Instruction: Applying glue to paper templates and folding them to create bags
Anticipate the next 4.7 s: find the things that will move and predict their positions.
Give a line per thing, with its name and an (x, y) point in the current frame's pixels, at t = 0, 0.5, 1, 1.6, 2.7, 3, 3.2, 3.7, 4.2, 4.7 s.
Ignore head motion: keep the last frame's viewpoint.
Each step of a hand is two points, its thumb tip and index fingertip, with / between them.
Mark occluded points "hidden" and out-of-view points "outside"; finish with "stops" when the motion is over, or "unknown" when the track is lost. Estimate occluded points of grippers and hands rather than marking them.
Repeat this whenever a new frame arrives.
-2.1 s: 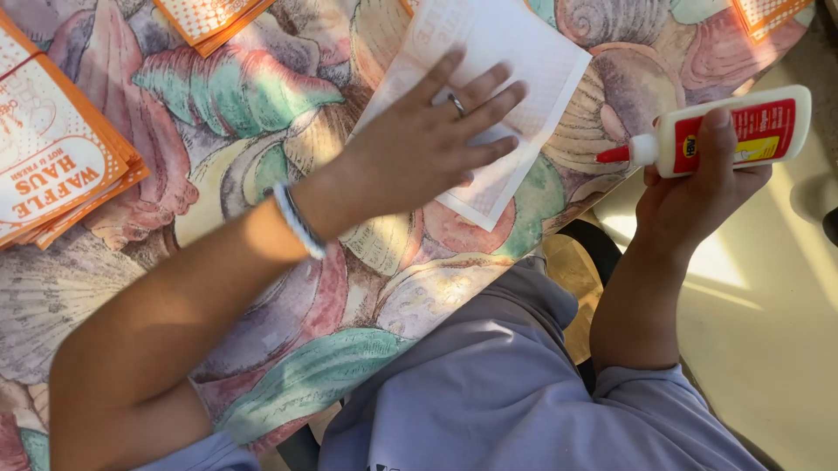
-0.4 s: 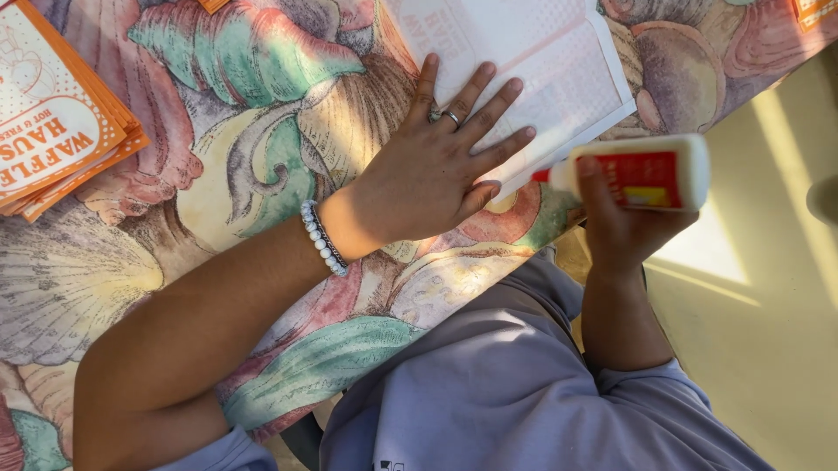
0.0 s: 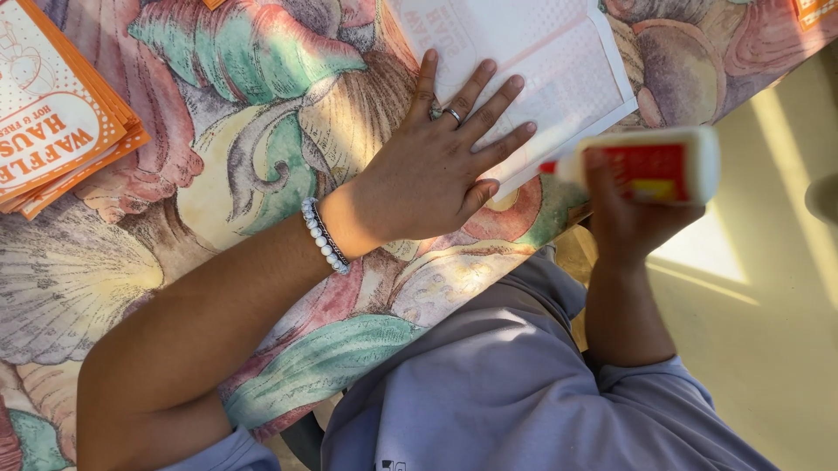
white glue bottle with red label: (639, 169) (685, 143) (718, 118) (719, 109) (738, 102) (766, 46) (740, 28) (753, 32) stops
orange and white Waffle Haus paper template: (508, 63) (508, 63) (508, 63) (508, 63) (508, 63) (508, 63) (508, 63) (524, 69) (558, 77) (515, 212)
left hand: (499, 184)/(537, 126) (499, 185)/(535, 127) (498, 185)/(535, 126) (501, 185)/(536, 126) (502, 188)/(535, 127) (523, 142)/(505, 82) (487, 114)/(420, 2) (473, 112)/(486, 45) (449, 67)/outside (523, 131)/(533, 173)
right hand: (596, 144)/(632, 143) (642, 121)/(702, 142) (675, 87)/(710, 108) (684, 87)/(738, 101) (699, 86)/(752, 106) (721, 29)/(739, 50) (710, 7)/(780, 12) (555, 53)/outside (617, 75)/outside (570, 135)/(595, 30)

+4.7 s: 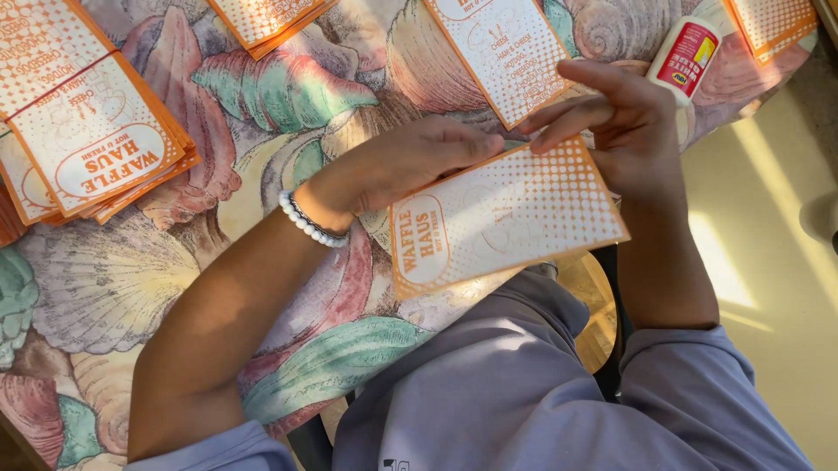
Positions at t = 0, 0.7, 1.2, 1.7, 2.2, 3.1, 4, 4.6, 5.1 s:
orange and white Waffle Haus paper template: (505, 216) (536, 153) (540, 179) (540, 201) (513, 164) (531, 123) (538, 128) (539, 174) (531, 181)
left hand: (504, 143)/(517, 180) (520, 145)/(514, 96) (526, 147)/(535, 130) (522, 149)/(523, 140) (494, 115)/(491, 113) (470, 78)/(465, 73) (459, 77)/(462, 82) (478, 229)/(490, 174) (466, 231)/(474, 176)
right hand: (547, 148)/(561, 65) (570, 124)/(690, 25) (601, 137)/(774, 41) (590, 139)/(777, 48) (555, 119)/outside (609, 110)/(704, 32) (637, 94)/(744, 23) (570, 118)/(568, 104) (554, 151)/(533, 130)

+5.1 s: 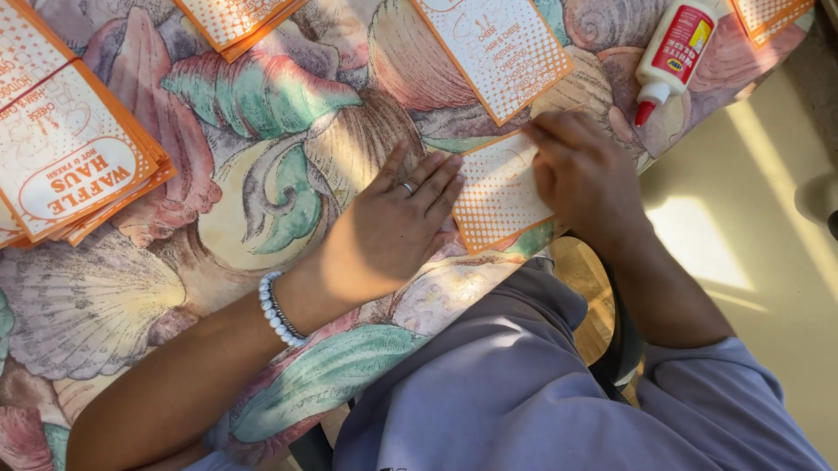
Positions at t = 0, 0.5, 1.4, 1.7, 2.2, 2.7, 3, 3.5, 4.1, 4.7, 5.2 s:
white glue bottle with red label: (677, 50) (677, 50) (677, 50) (677, 50) (677, 50) (677, 50) (677, 50) (677, 50) (677, 50) (675, 46) (594, 153)
orange and white Waffle Haus paper template: (511, 187) (511, 187) outside outside outside stops
orange and white Waffle Haus paper template: (491, 42) (491, 42) (491, 42) (491, 42) (491, 42) (455, 25) (476, 52) (491, 73) (511, 58) (515, 67) (510, 75)
left hand: (458, 234)/(463, 177) (473, 238)/(477, 188) (487, 256)/(492, 225) (485, 251)/(499, 219) (481, 150)/(481, 104) (468, 93)/(476, 42) (450, 4)/(459, 18) (493, 10)/(496, 29) (451, 149)/(460, 115) (512, 144)/(536, 85) (485, 163)/(526, 140)
right hand: (544, 148)/(521, 127) (591, 248)/(649, 173) outside outside (519, 77)/(550, 28) (530, 45)/(550, 50) (526, 75)/(547, 76) (523, 92)/(549, 82) (607, 23)/outside (642, 77)/(661, 54) (543, 168)/(579, 138)

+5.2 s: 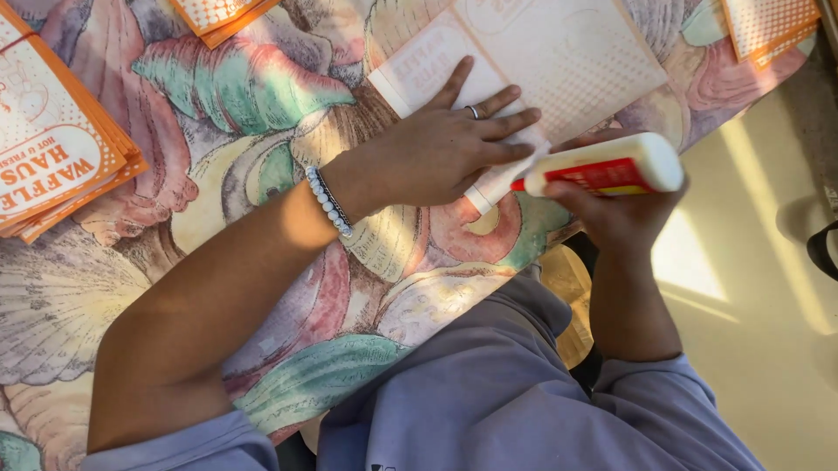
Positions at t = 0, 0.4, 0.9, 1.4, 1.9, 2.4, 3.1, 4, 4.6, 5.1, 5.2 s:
white glue bottle with red label: (605, 170) (584, 183) (555, 201) (554, 201) (574, 186) (578, 191) (637, 150) (580, 197) (623, 162) (641, 150) (644, 148)
left hand: (488, 168)/(531, 147) (476, 189)/(532, 146) (473, 193)/(528, 148) stops
right hand: (548, 179)/(587, 150) (538, 183)/(571, 163) (518, 195)/(552, 181) (521, 187)/(585, 142) (551, 166)/(602, 138) (560, 165)/(597, 147) (611, 132)/(672, 142) (558, 178)/(588, 174) (601, 141)/(648, 149) (620, 129)/(682, 146) (624, 127)/(680, 141)

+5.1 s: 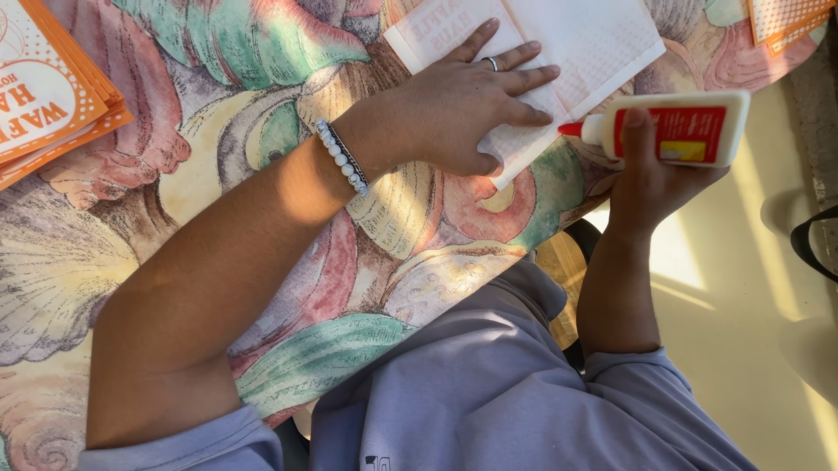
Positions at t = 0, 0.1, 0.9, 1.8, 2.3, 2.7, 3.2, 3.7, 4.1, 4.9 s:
white glue bottle with red label: (668, 130) (675, 128) (797, 134) (628, 196) (592, 208) (659, 186) (685, 177) (692, 160) (674, 169) (705, 146)
orange and white Waffle Haus paper template: (526, 50) (526, 50) (507, 55) (505, 73) stops
left hand: (486, 170)/(549, 119) (489, 173)/(549, 120) (556, 143)/(552, 70) (482, 182)/(503, 145) stops
right hand: (643, 108)/(703, 129) (649, 106)/(703, 123) (717, 138)/(708, 133) (547, 179)/(586, 174) (545, 174)/(576, 191) (614, 146)/(669, 158) (640, 133)/(690, 150) (656, 128)/(705, 150) (637, 135)/(701, 154) (659, 120)/(715, 135)

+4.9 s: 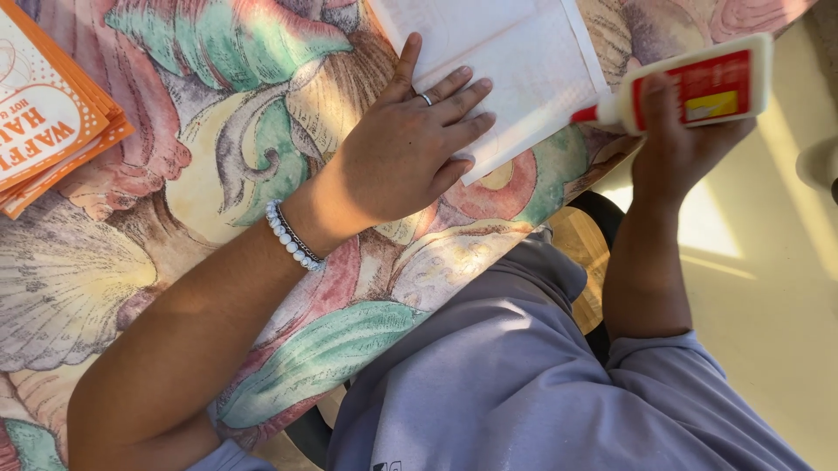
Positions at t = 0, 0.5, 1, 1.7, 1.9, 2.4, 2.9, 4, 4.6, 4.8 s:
white glue bottle with red label: (687, 88) (710, 81) (744, 66) outside outside stops
orange and white Waffle Haus paper template: (486, 44) (486, 44) (486, 44) (486, 44) (486, 44) (488, 47) (574, 98) (539, 116) (542, 136) (540, 146)
left hand: (469, 160)/(492, 118) (468, 161)/(491, 120) (469, 161)/(492, 120) (448, 159)/(483, 142) (445, 166)/(478, 146) (443, 171)/(479, 149) outside/(352, 2) (483, 112)/(483, 59) (481, 102)/(480, 63) (472, 95)/(474, 75)
right hand: (658, 76)/(720, 84) (675, 68)/(729, 81) (704, 51)/(743, 69) outside outside (508, 35)/outside (568, 73)/(586, 56) (545, 79)/outside (601, 69)/outside (612, 63)/outside

